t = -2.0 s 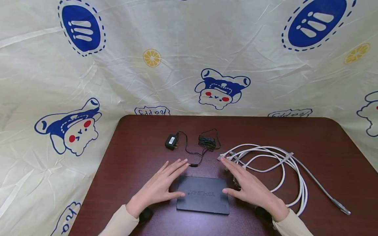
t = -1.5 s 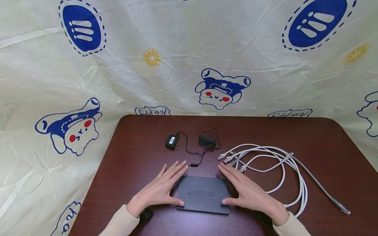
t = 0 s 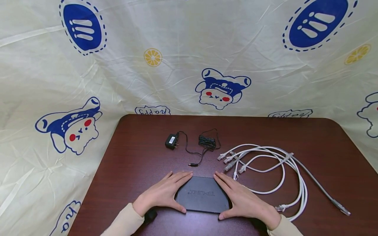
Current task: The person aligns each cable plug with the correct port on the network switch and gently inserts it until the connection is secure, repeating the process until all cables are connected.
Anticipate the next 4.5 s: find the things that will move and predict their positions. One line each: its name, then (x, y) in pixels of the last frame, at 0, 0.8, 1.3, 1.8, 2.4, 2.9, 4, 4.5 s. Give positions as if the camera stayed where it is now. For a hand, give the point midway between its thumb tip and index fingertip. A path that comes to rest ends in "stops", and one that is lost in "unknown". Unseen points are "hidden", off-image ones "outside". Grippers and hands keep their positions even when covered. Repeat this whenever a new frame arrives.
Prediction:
dark gray network switch: (203, 195) (203, 190) (204, 182) (206, 173) (207, 167) (205, 166) (201, 176) (202, 177)
left hand: (196, 190) (196, 187) (195, 180) (196, 170) (199, 163) (197, 161) (193, 161) (192, 160)
right hand: (222, 194) (222, 189) (224, 182) (228, 176) (228, 171) (227, 170) (228, 169) (229, 174)

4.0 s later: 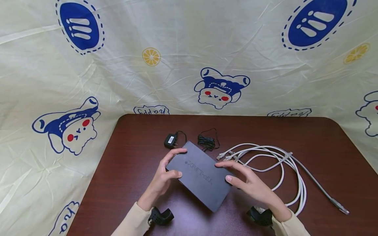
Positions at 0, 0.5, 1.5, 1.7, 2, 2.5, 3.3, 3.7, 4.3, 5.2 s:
dark gray network switch: (200, 176) (201, 177) (201, 163) (199, 164) (197, 164) (194, 163) (186, 164) (180, 164) (174, 168) (171, 170)
left hand: (192, 161) (191, 160) (196, 153) (194, 153) (192, 152) (194, 149) (189, 152) (183, 153) (178, 156) (174, 158)
right hand: (227, 168) (228, 173) (224, 172) (222, 172) (219, 173) (216, 173) (210, 170) (214, 163) (211, 160) (206, 159)

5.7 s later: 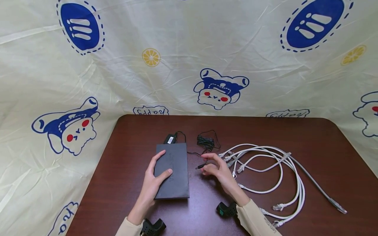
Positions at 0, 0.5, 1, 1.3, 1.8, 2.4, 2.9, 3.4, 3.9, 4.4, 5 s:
dark gray network switch: (172, 170) (175, 172) (178, 174) (179, 176) (181, 178) stops
left hand: (176, 159) (178, 160) (181, 161) (183, 162) (186, 163) (189, 165) stops
right hand: (208, 161) (215, 160) (215, 156) (215, 154) (215, 153) (214, 154) (212, 154) (213, 154) (223, 155) (236, 159) (241, 156)

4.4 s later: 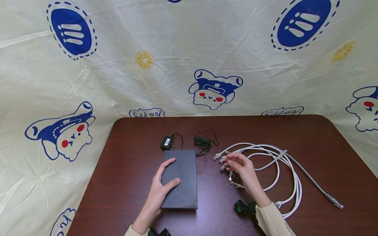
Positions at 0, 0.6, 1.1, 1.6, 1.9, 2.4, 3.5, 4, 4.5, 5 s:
dark gray network switch: (180, 179) (179, 180) (179, 180) (180, 180) (180, 180) (181, 181) (183, 180) (183, 180) (185, 179) (187, 178)
right hand: (233, 158) (237, 155) (240, 152) (240, 153) (240, 155) (240, 153) (236, 146) (231, 148) (225, 152) (221, 154)

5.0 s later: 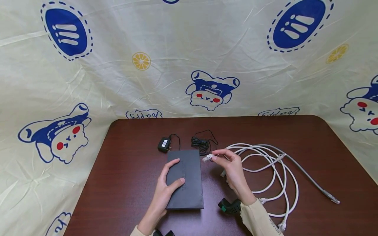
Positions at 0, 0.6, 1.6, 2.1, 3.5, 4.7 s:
white ethernet cable: (279, 163) (279, 163) (278, 163) (279, 163) (279, 163) (271, 162)
right hand: (218, 154) (218, 153) (214, 155) (213, 156) (216, 155) (253, 160)

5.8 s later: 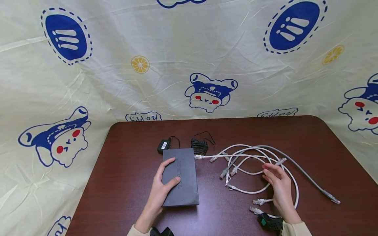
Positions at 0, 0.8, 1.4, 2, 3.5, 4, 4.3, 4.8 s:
short gray ethernet cable: (253, 174) (254, 173) (258, 171) (261, 167) (262, 166) (262, 167) (261, 164) (257, 160)
right hand: (269, 165) (269, 165) (276, 161) (278, 154) (274, 148) (271, 147) (271, 147) (260, 150)

